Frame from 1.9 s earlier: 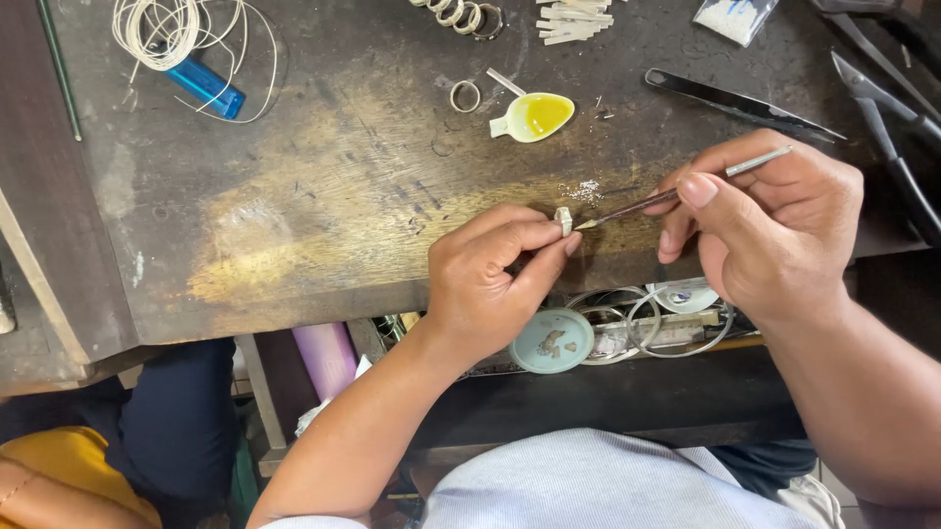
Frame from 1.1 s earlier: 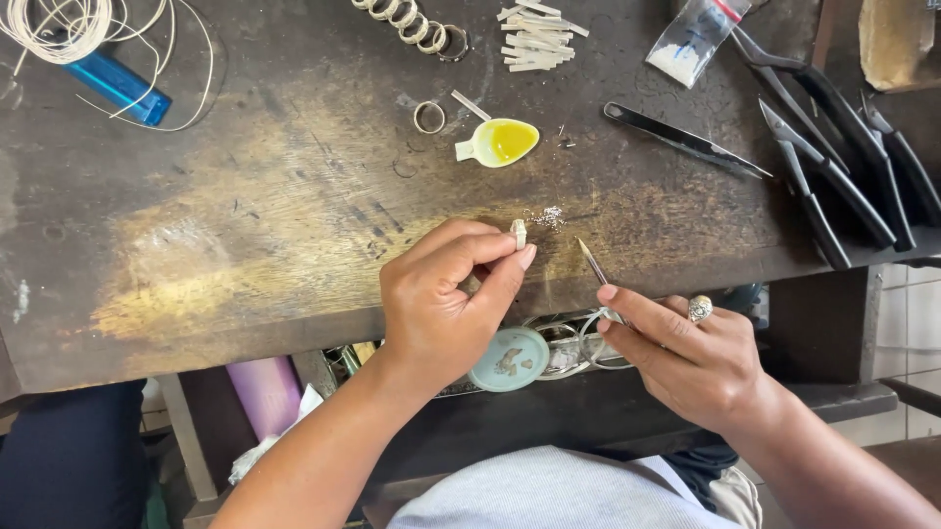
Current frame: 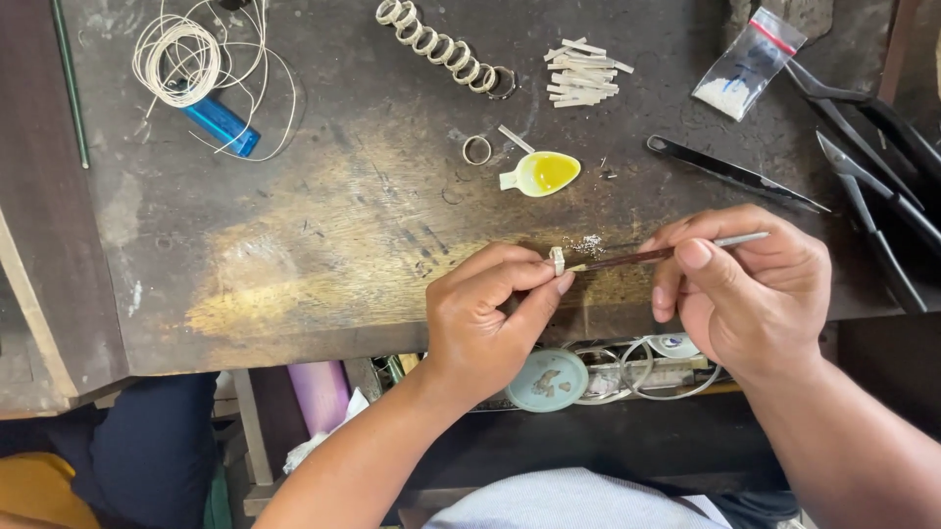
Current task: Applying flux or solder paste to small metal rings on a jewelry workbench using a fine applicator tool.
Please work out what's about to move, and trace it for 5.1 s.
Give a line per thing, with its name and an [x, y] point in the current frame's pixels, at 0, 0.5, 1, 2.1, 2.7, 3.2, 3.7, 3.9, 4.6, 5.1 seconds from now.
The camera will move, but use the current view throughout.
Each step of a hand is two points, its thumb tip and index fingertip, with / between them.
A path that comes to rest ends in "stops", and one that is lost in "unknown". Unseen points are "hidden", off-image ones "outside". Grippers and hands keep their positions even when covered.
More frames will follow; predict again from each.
thin brush with dark red and silver handle: [668, 253] [663, 255] [664, 258] [679, 251] [626, 150] [603, 148] [621, 146] [671, 169] [643, 249] [636, 249]
small silver ring: [557, 260] [558, 262] [558, 263] [557, 262] [546, 261] [542, 259] [540, 257] [536, 255] stops
left hand: [567, 275]/[557, 279] [566, 276]/[556, 280] [566, 276]/[557, 280] [566, 278]/[557, 282] [554, 276]/[548, 276] [549, 273]/[543, 273] stops
right hand: [686, 250]/[676, 249] [679, 253]/[668, 248] [682, 252]/[670, 250] [699, 245]/[690, 248] [635, 130]/[638, 140] [612, 134]/[621, 141] [629, 135]/[640, 139] [688, 154]/[676, 167] [670, 246]/[658, 242] [663, 248]/[652, 240]

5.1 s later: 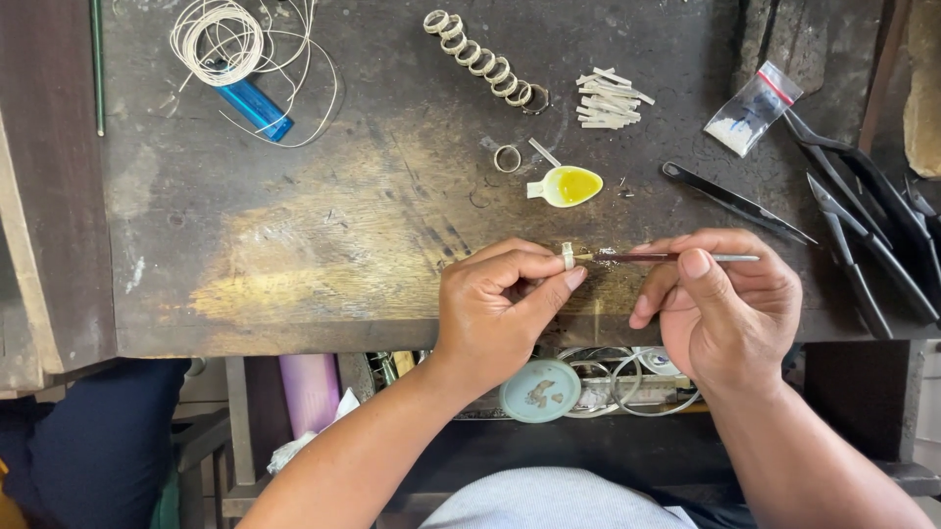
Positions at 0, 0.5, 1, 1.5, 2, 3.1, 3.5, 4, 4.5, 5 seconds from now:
thin brush with dark red and silver handle: [665, 257] [684, 180] [651, 170] [704, 188] [713, 249] [695, 254] [715, 241] [715, 241] [695, 259] [691, 257]
small silver ring: [568, 254] [567, 258] [565, 259] [572, 258] [573, 255] [572, 255] [596, 272] stops
left hand: [580, 272]/[573, 275] [580, 275]/[570, 281] [577, 273]/[570, 276] [580, 275]/[577, 275] [582, 278]/[576, 277] [581, 275]/[577, 278] [598, 287]/[591, 286] stops
right hand: [691, 257]/[679, 250] [696, 162]/[688, 174] [658, 153]/[658, 168] [722, 173]/[705, 185] [746, 240]/[724, 243] [722, 251]/[705, 248] [721, 221]/[716, 236] [722, 225]/[716, 234] [715, 250]/[693, 253] [709, 249]/[691, 249]

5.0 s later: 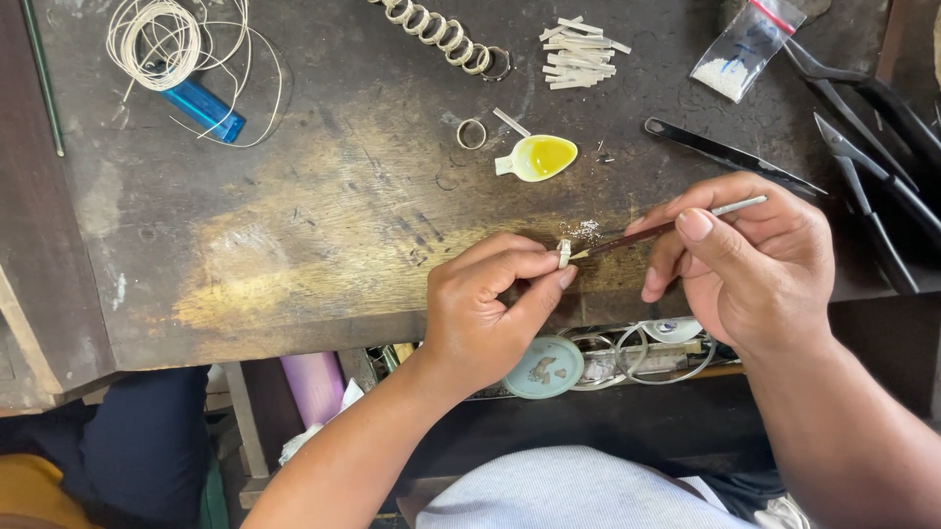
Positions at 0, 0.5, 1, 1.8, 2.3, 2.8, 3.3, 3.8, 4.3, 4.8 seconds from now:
thin brush with dark red and silver handle: [668, 228] [674, 226] [683, 187] [633, 144] [640, 143] [680, 158] [704, 198] [653, 232] [643, 234] [703, 204]
small silver ring: [563, 253] [561, 253] [538, 237] [545, 246] [546, 245] [552, 248] [552, 253] [549, 263] [547, 267] [556, 262]
left hand: [570, 267]/[560, 267] [566, 270]/[560, 267] [534, 250]/[535, 237] [534, 249]/[539, 240] [532, 248]/[543, 238] [538, 248]/[549, 242] [537, 249]/[550, 240] [533, 255]/[558, 253] [537, 256]/[558, 253] [549, 258]/[551, 252]
right hand: [685, 219]/[669, 219] [696, 217]/[676, 221] [702, 168]/[687, 184] [646, 127]/[638, 138] [647, 131]/[634, 143] [687, 150]/[676, 160] [728, 179]/[713, 190] [668, 213]/[655, 224] [656, 220]/[642, 228] [706, 182]/[697, 196]

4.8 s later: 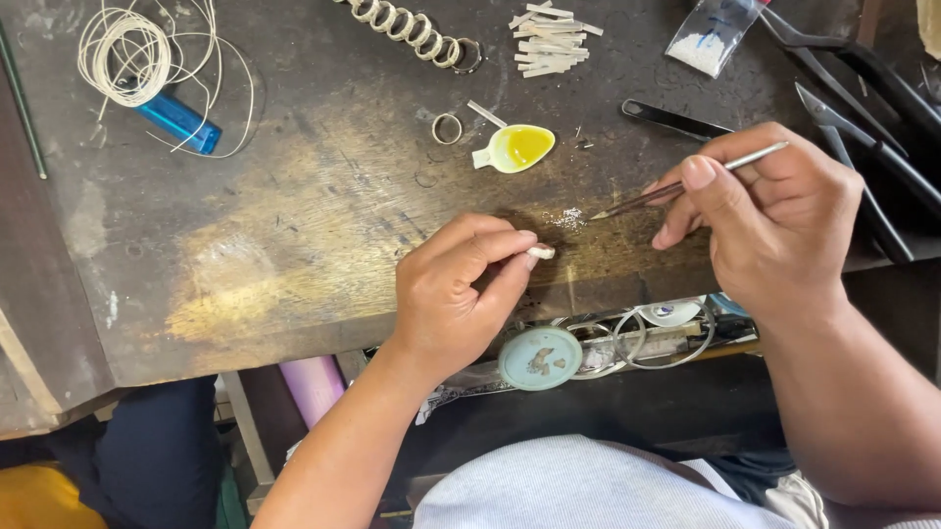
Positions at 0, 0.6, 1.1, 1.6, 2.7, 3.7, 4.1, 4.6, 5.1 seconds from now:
thin brush with dark red and silver handle: [685, 182] [660, 190] [649, 215] [640, 216] [649, 214] [663, 210] [672, 194] stops
small silver ring: [540, 251] [542, 242] [537, 243] [537, 243] [537, 243] [543, 242] [536, 240] [531, 239] [507, 224]
left hand: [532, 247]/[533, 242] [541, 254]/[535, 248] [542, 255]/[533, 257] [542, 253]/[533, 258] [542, 255]/[533, 257] [540, 256]/[537, 247] [531, 250]/[529, 245] [528, 248]/[525, 243] [511, 247]/[503, 233]
right hand: [686, 159]/[679, 174] [656, 170]/[659, 185] [661, 195]/[652, 207] [645, 208]/[638, 208] [657, 203]/[652, 207] [685, 193]/[665, 203] [697, 171]/[683, 186] stops

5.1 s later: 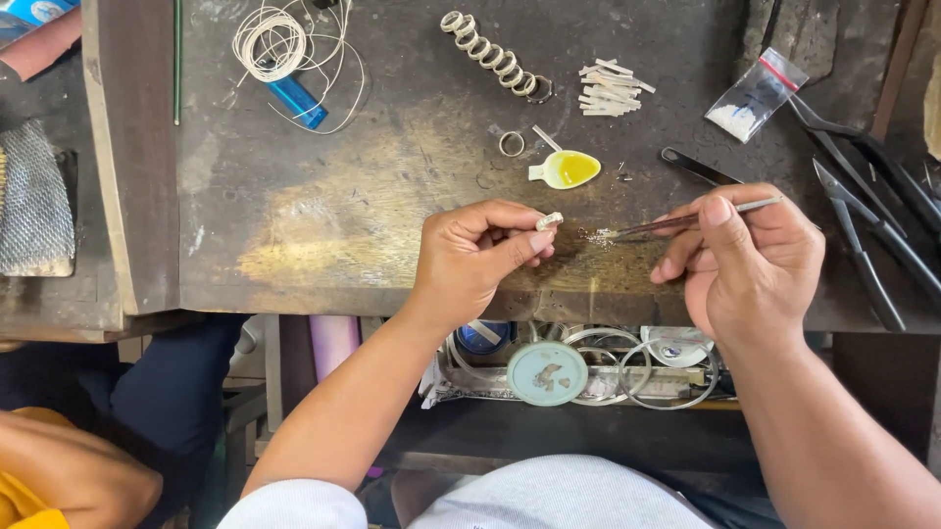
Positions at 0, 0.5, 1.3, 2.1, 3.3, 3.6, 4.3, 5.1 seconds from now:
thin brush with dark red and silver handle: [691, 219] [687, 220] [686, 196] [635, 126] [634, 125] [688, 153] [623, 135] [691, 201]
small silver ring: [548, 222] [544, 217] [549, 217] [550, 212] [551, 214] [556, 222] [555, 225] [567, 234]
left hand: [547, 241]/[543, 229] [548, 236]/[546, 227] [541, 229]/[545, 222] [544, 221]/[547, 218] [542, 223]/[548, 220] [544, 233]/[552, 225] [543, 234]/[550, 232] [548, 237]/[562, 234]
right hand: [710, 201]/[696, 216] [706, 200]/[698, 216] [716, 183]/[683, 188] [640, 108]/[636, 130] [639, 108]/[632, 126] [701, 138]/[682, 157] [627, 121]/[625, 135] [714, 182]/[685, 200]

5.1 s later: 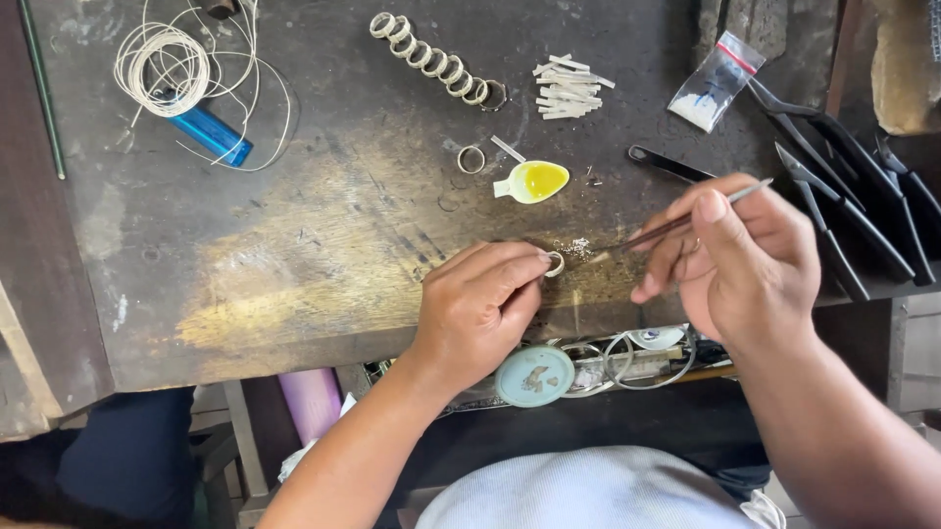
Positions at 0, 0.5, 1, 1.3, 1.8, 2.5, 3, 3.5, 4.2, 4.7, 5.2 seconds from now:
thin brush with dark red and silver handle: [681, 220] [661, 244] [654, 245] [658, 242] [648, 170] [614, 158] [658, 220] [644, 258] [646, 263] [618, 172] [609, 170]
small silver ring: [551, 263] [560, 269] [562, 269] [562, 270] [549, 256] [538, 247] [541, 245] [546, 245] [546, 245] [538, 249] [535, 248]
left hand: [531, 267]/[547, 266] [546, 271]/[556, 271] [546, 271]/[557, 271] [546, 270]/[557, 269] [545, 267]/[547, 261] [537, 268]/[536, 251] [535, 258]/[540, 250] [538, 260]/[543, 250] [540, 258]/[542, 252] stops
right hand: [705, 201]/[673, 218] [680, 231]/[644, 238] [667, 235]/[639, 241] [676, 231]/[644, 238] [656, 161]/[637, 166] [617, 147]/[599, 150] [667, 215]/[650, 214] [654, 259]/[637, 248] [660, 264]/[642, 254] [628, 163]/[613, 164] [611, 164]/[597, 161]

